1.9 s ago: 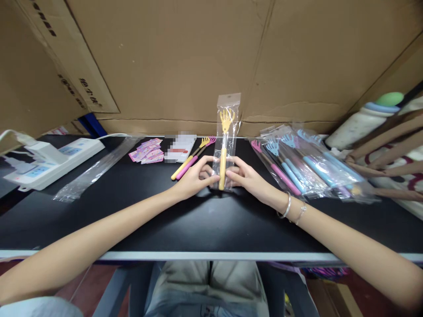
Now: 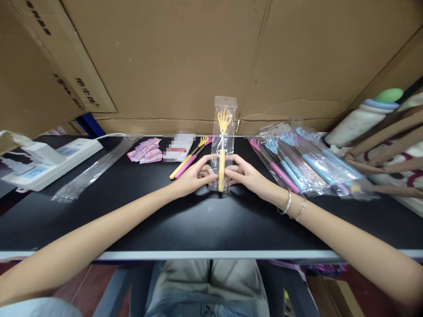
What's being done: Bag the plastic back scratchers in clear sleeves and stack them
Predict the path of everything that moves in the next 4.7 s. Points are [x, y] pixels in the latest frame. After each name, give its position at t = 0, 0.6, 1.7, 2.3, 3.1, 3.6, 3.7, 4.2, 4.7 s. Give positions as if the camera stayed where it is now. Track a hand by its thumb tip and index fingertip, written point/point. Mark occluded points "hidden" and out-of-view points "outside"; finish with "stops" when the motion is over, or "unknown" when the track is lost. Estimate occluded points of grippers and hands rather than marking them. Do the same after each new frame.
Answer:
left hand: [220, 176]/[220, 158] [218, 176]/[219, 158] [220, 180]/[221, 159] [219, 179]/[220, 159] [220, 178]/[218, 168] [223, 179]/[218, 172] stops

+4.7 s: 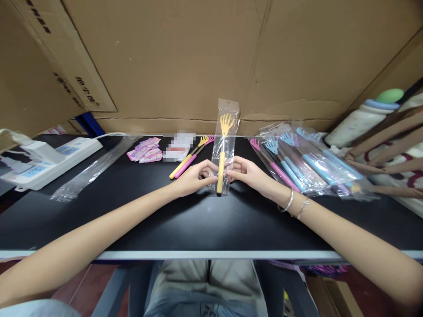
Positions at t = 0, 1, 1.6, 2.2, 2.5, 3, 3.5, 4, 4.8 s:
yellow back scratcher in clear sleeve: [223, 150] [228, 149] [225, 147] [226, 150] [222, 147] [219, 147] [223, 144] [231, 142] [283, 138]
left hand: [222, 180]/[218, 174] [223, 181]/[217, 176] [222, 178]/[215, 173] [220, 177]/[218, 170] [219, 176]/[219, 170] [221, 180]/[220, 171] [219, 174]/[218, 166] [217, 175]/[221, 169] [217, 184]/[222, 182]
right hand: [223, 173]/[223, 167] [224, 173]/[226, 170] [224, 178]/[224, 166] [222, 177]/[224, 165] [223, 175]/[222, 163] [222, 184]/[216, 166] [224, 177]/[220, 161] [237, 166]/[229, 152] [315, 153]/[302, 140]

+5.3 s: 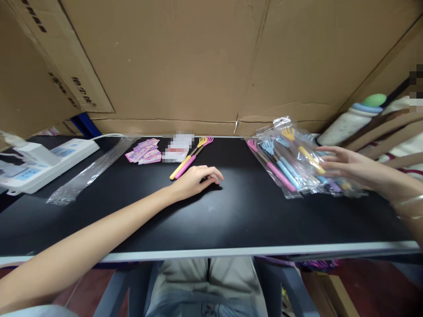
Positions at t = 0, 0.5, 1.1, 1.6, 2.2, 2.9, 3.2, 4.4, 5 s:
yellow back scratcher in clear sleeve: [301, 150] [283, 153] stops
empty clear plastic sleeve: hidden hidden hidden hidden hidden hidden hidden [123, 136] [181, 162]
left hand: [216, 179]/[221, 180] [216, 180]/[221, 185] [215, 182]/[221, 189] [213, 181]/[220, 187] [207, 175]/[216, 180] [130, 127]/[137, 126] [129, 145]/[120, 145] [148, 126]/[152, 121] [203, 160]/[211, 158]
right hand: [320, 165]/[313, 149] [316, 165]/[309, 153] [269, 166]/[263, 163] [224, 175]/[223, 179] [227, 176]/[221, 179] [227, 178]/[222, 181] [227, 178]/[221, 181] [226, 177]/[221, 178] [234, 160]/[235, 144]

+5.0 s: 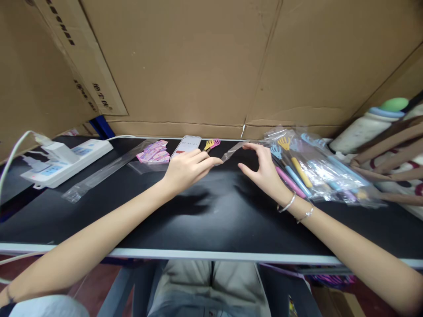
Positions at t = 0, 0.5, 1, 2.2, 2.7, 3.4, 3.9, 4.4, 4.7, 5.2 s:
empty clear plastic sleeve: [188, 164] [193, 172] [191, 175] [191, 176] [191, 176] [191, 176] [193, 176] [193, 176] [193, 176] [199, 177]
left hand: [211, 163]/[218, 161] [215, 170]/[215, 160] [212, 176]/[215, 162] [208, 175]/[213, 166] [207, 174]/[213, 165] [212, 175]/[215, 170] [213, 178]/[217, 175] [215, 180]/[216, 177] [215, 181]/[216, 178] [213, 172]/[214, 172]
right hand: [241, 164]/[242, 148] [234, 167]/[234, 162] [235, 167]/[236, 166] unknown

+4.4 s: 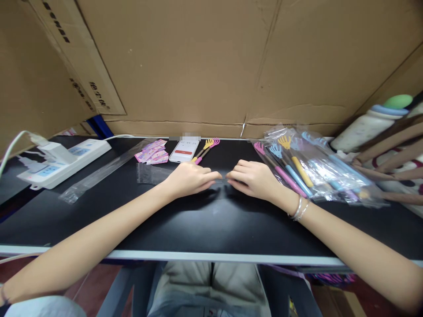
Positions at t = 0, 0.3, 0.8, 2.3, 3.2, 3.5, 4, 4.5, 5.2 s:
empty clear plastic sleeve: [192, 176] [192, 176] [198, 177] [199, 166] [175, 145] [179, 149] [191, 158] [201, 157] [206, 189]
left hand: [214, 180]/[216, 177] [214, 181]/[216, 178] [212, 172]/[214, 171] [211, 166]/[213, 164] [178, 140]/[179, 136] [189, 142]/[180, 143] [206, 155]/[200, 154] [205, 155]/[202, 154] [185, 136]/[189, 140]
right hand: [229, 180]/[230, 180] [228, 180]/[231, 181] [234, 175]/[232, 173] [243, 159]/[242, 158] [230, 175]/[226, 173] [228, 180]/[226, 177] [231, 173]/[221, 168] [236, 175]/[232, 170] [236, 178]/[233, 177]

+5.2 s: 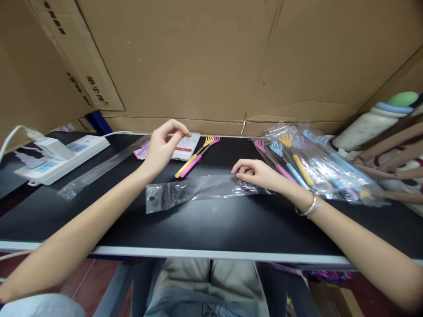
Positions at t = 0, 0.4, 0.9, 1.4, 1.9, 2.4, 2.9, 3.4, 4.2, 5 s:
empty clear plastic sleeve: [205, 187] [208, 189] [201, 181] [197, 179] [194, 176] [195, 175] [193, 175] [191, 175] [189, 174] [170, 200]
left hand: [184, 132]/[188, 136] [209, 176]/[214, 176] [216, 198]/[224, 183] [214, 190]/[227, 174] [212, 184]/[220, 169] [214, 184]/[221, 167] [216, 183]/[221, 166] [216, 182]/[222, 166] [216, 177]/[222, 165] [214, 173]/[218, 171]
right hand: [236, 176]/[233, 175] [239, 173]/[237, 171] [238, 169]/[236, 168] [234, 166]/[234, 163] [235, 164]/[234, 159] [233, 166]/[231, 159] [233, 165]/[230, 157] [230, 173]/[225, 159] [246, 142]/[241, 146] [204, 166]/[200, 162]

